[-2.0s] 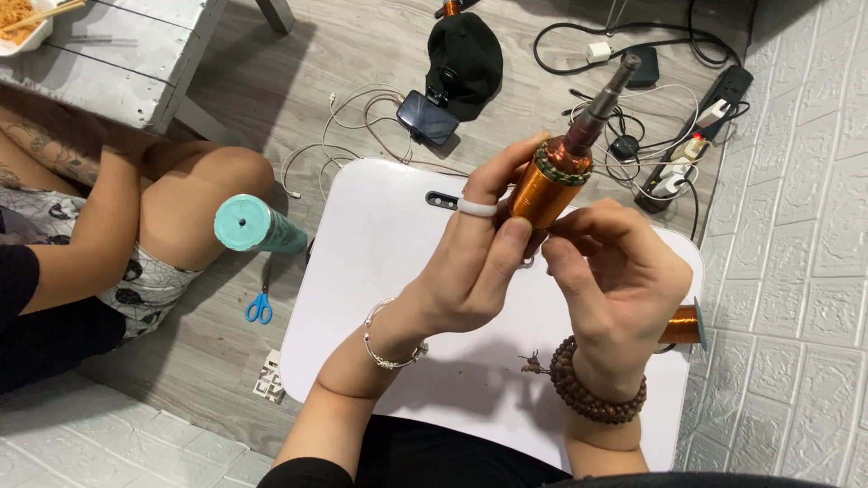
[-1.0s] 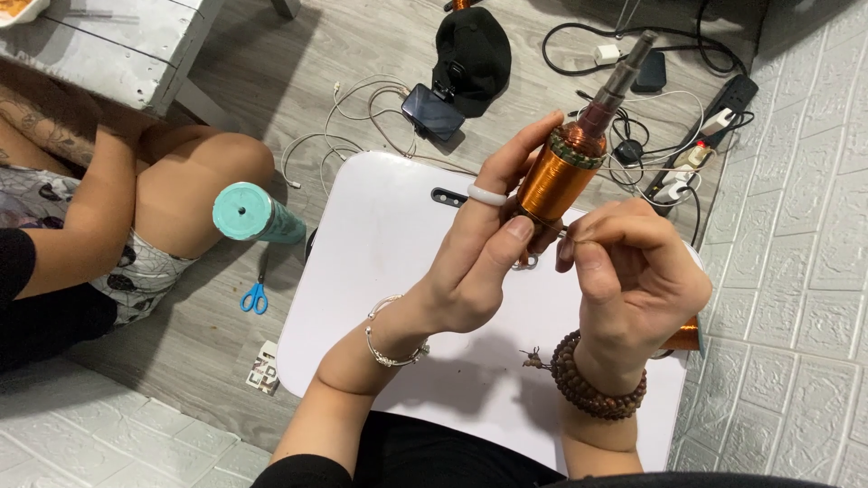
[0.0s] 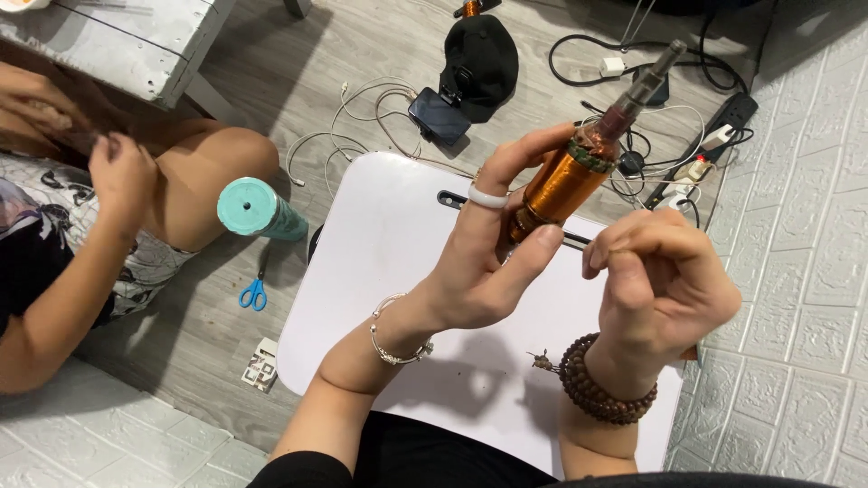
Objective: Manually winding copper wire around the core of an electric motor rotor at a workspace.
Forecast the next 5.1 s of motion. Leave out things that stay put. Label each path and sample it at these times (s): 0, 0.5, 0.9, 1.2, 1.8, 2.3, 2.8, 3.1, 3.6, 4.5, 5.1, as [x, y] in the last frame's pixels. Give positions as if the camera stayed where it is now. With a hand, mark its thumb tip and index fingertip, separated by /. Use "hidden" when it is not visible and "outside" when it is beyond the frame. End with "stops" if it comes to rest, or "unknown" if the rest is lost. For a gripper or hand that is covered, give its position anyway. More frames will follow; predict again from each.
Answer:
copper-wound motor rotor: [570, 179] [559, 178] [567, 193] [565, 202] [579, 203] [569, 201] [590, 198] [590, 196] [584, 189] [577, 208] [576, 221]
left hand: [556, 227]/[560, 131] [530, 215]/[551, 121] [541, 239]/[582, 140] [531, 227]/[573, 167] [548, 208]/[596, 154] [547, 245]/[581, 160] [562, 214]/[600, 150] [572, 228]/[595, 151] [550, 220]/[578, 152] [576, 258]/[563, 155] [565, 262]/[591, 169]
right hand: [620, 240]/[620, 252] [601, 225]/[604, 235] [600, 228]/[598, 236] [593, 239]/[592, 240] [590, 227]/[594, 234] [586, 235]/[588, 234] [589, 236]/[592, 246] [600, 235]/[604, 240] [605, 236]/[611, 232] [600, 261]/[607, 250] [613, 263]/[614, 259]

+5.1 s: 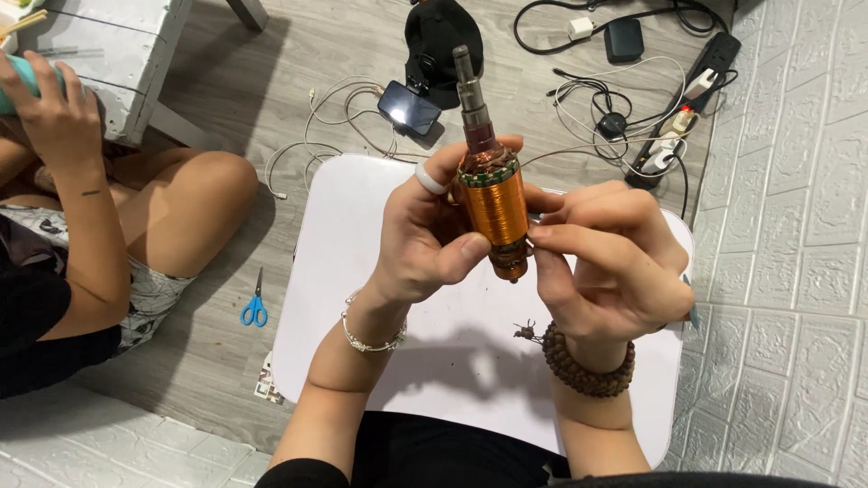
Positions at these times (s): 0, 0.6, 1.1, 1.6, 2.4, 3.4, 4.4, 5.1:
copper-wound motor rotor: [495, 199] [489, 192] [499, 206] [514, 234] [521, 219] [511, 196] [515, 191] [504, 180]
left hand: [484, 243]/[508, 142] [510, 241]/[487, 143] [521, 253]/[481, 161] [528, 266]/[507, 198] [532, 264]/[514, 173] [515, 240]/[509, 145] [515, 236]/[508, 144] [506, 230]/[477, 129]
right hand: [541, 237]/[542, 233] [521, 242]/[530, 229] [543, 240]/[550, 242] [546, 245]/[551, 247] [552, 239]/[562, 247] [534, 251]/[544, 238] [534, 244]/[546, 230] [528, 236]/[542, 225]

